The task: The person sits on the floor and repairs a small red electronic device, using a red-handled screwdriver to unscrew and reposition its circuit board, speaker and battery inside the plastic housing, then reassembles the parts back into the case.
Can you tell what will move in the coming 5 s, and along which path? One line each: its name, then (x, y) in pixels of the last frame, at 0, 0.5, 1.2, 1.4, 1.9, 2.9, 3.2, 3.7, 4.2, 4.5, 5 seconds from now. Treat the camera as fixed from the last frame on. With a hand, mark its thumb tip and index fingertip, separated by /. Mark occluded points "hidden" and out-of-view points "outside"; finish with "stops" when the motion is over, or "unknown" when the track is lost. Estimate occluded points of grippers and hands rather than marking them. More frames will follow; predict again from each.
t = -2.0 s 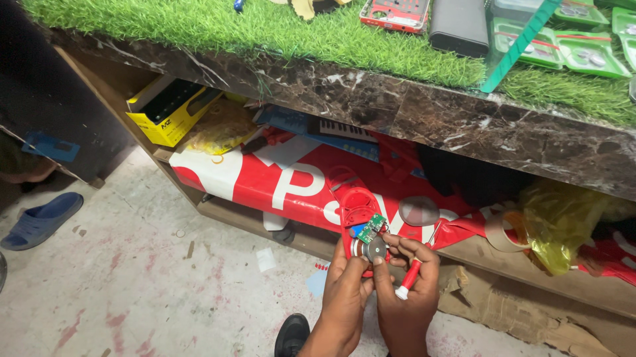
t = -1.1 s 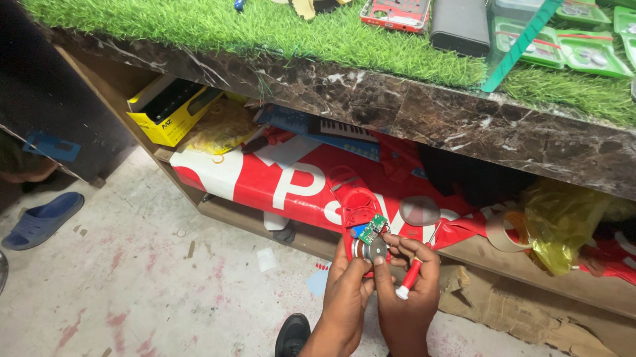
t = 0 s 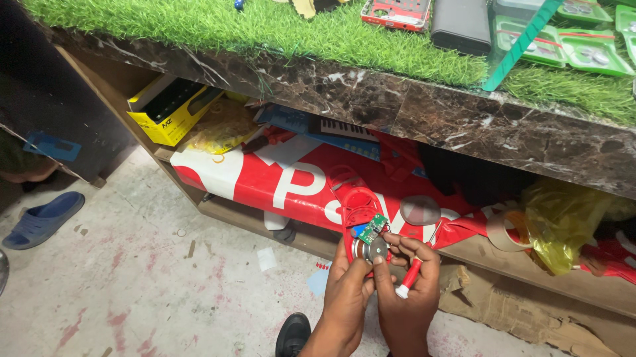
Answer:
red oval speaker housing with circuit board: (365, 234) (365, 234) (367, 234) (367, 236) (375, 238) (404, 266) (380, 250) (351, 237) (357, 237) (356, 238) (371, 246)
red screwdriver with white cap: (413, 270) (413, 270) (416, 267) (420, 267) (424, 258) hidden hidden (325, 241) (330, 242) (329, 242) hidden
left hand: (370, 256)/(369, 225) (365, 255)/(367, 223) (369, 258)/(368, 227) (371, 257)/(373, 228) (373, 252)/(377, 229) (371, 245)/(414, 266) (355, 240)/(390, 248) (341, 243)/(357, 237) (350, 244)/(364, 237) (346, 243)/(363, 238) (337, 241)/(379, 247)
right hand: (379, 258)/(403, 239) (378, 259)/(402, 240) (382, 255)/(405, 237) (387, 254)/(410, 236) (423, 249)/(418, 232) (422, 246)/(382, 236) (435, 237)/(418, 233) (372, 269)/(376, 260) (369, 267)/(371, 259) (371, 268)/(374, 258) (404, 243)/(388, 233)

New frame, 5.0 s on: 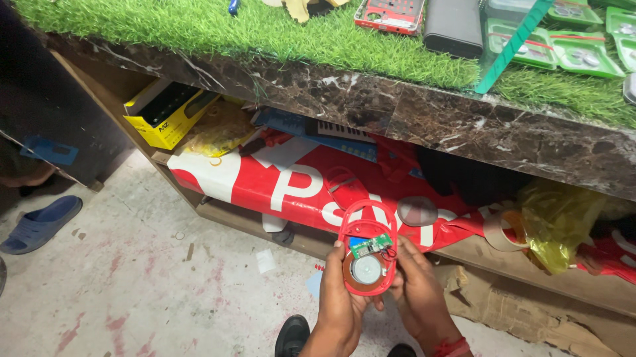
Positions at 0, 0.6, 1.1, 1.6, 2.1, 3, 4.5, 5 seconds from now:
red oval speaker housing with circuit board: (368, 248) (382, 255) (358, 243) (355, 242) (354, 242) (355, 241) (358, 240) (351, 239)
red screwdriver with white cap: hidden hidden (452, 254) (414, 269) (410, 267) (414, 266) (411, 267) (422, 261)
left hand: (334, 243)/(376, 248) (347, 245)/(388, 250) (346, 249)/(365, 236) (362, 256)/(366, 234) (362, 260)/(360, 230) (358, 266)/(353, 228) (358, 264)/(355, 230) (356, 258)/(353, 228)
right hand: (401, 244)/(385, 234) (407, 254)/(392, 251) (440, 242)/(446, 233) (374, 268)/(393, 245) (369, 270)/(388, 246) (373, 267)/(392, 246) (378, 264)/(390, 250) (382, 258)/(398, 244)

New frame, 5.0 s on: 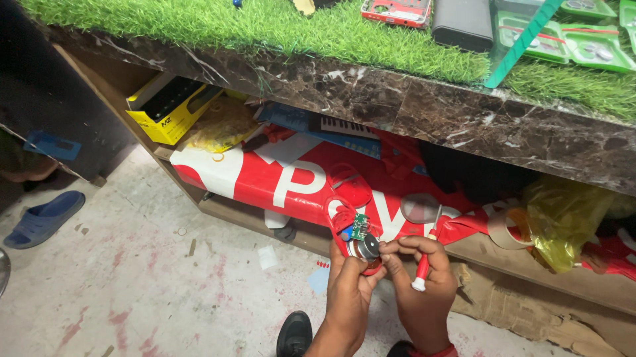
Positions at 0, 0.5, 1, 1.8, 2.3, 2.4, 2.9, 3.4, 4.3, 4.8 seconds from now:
red oval speaker housing with circuit board: (355, 236) (357, 236) (357, 237) (357, 237) (356, 238) (357, 237) (356, 237) (359, 237) (364, 232) (366, 229)
red screwdriver with white cap: (426, 258) (419, 257) (423, 255) (440, 254) (429, 278) (424, 280) (401, 291) (379, 300) (414, 242) (416, 239)
left hand: (360, 255)/(356, 224) (351, 252)/(359, 228) (360, 254)/(364, 229) (363, 249)/(365, 231) (364, 247)/(368, 229) (365, 246)/(369, 230) (363, 248)/(364, 230) (362, 253)/(368, 231) (355, 250)/(363, 219) (361, 258)/(361, 211)
right hand: (386, 255)/(403, 241) (379, 259)/(396, 241) (382, 257)/(401, 237) (429, 243)/(421, 230) (404, 280)/(413, 246) (367, 314)/(380, 273) (326, 338)/(336, 310) (368, 303)/(381, 285) (384, 262)/(406, 212) (379, 258)/(410, 205)

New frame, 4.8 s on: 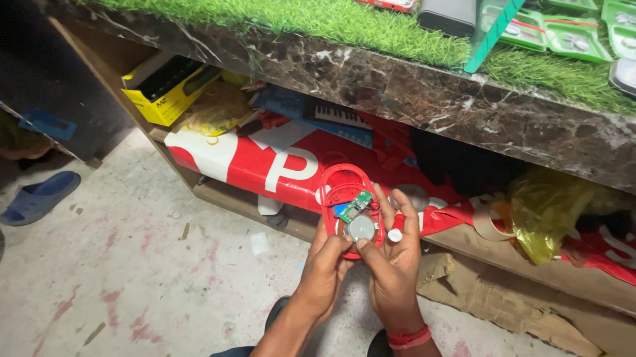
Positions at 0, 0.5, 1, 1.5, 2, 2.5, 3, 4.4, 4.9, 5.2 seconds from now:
red oval speaker housing with circuit board: (352, 212) (354, 216) (355, 215) (356, 215) (356, 216) (356, 215) (355, 216) (358, 220) stops
left hand: (345, 240)/(348, 196) (352, 242)/(352, 201) (355, 240)/(355, 203) (356, 239)/(358, 204) (356, 239)/(358, 205) (360, 242)/(359, 205) (356, 240)/(357, 204) (357, 243)/(357, 208) (359, 245)/(360, 209) (353, 247)/(360, 209)

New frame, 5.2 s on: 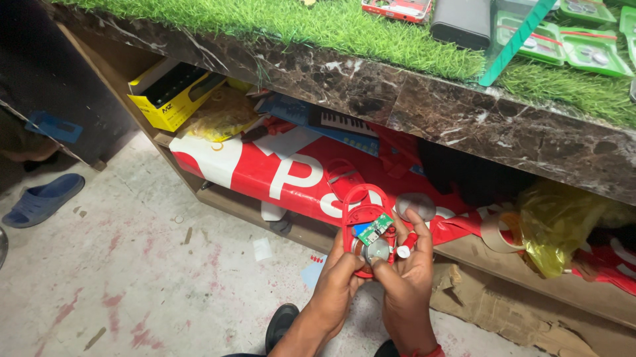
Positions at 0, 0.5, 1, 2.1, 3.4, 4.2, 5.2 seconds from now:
red oval speaker housing with circuit board: (369, 231) (368, 231) (369, 231) (364, 231) (353, 229) stops
left hand: (358, 258)/(366, 219) (359, 257)/(366, 218) (358, 258)/(364, 219) (365, 253)/(366, 219) (348, 250)/(351, 215) (349, 250)/(353, 215) (357, 243)/(361, 215)
right hand: (377, 261)/(409, 210) (377, 260)/(408, 211) (376, 259)/(408, 210) (380, 262)/(406, 213) (381, 259)/(398, 210) (383, 259)/(399, 210) (376, 246)/(394, 207)

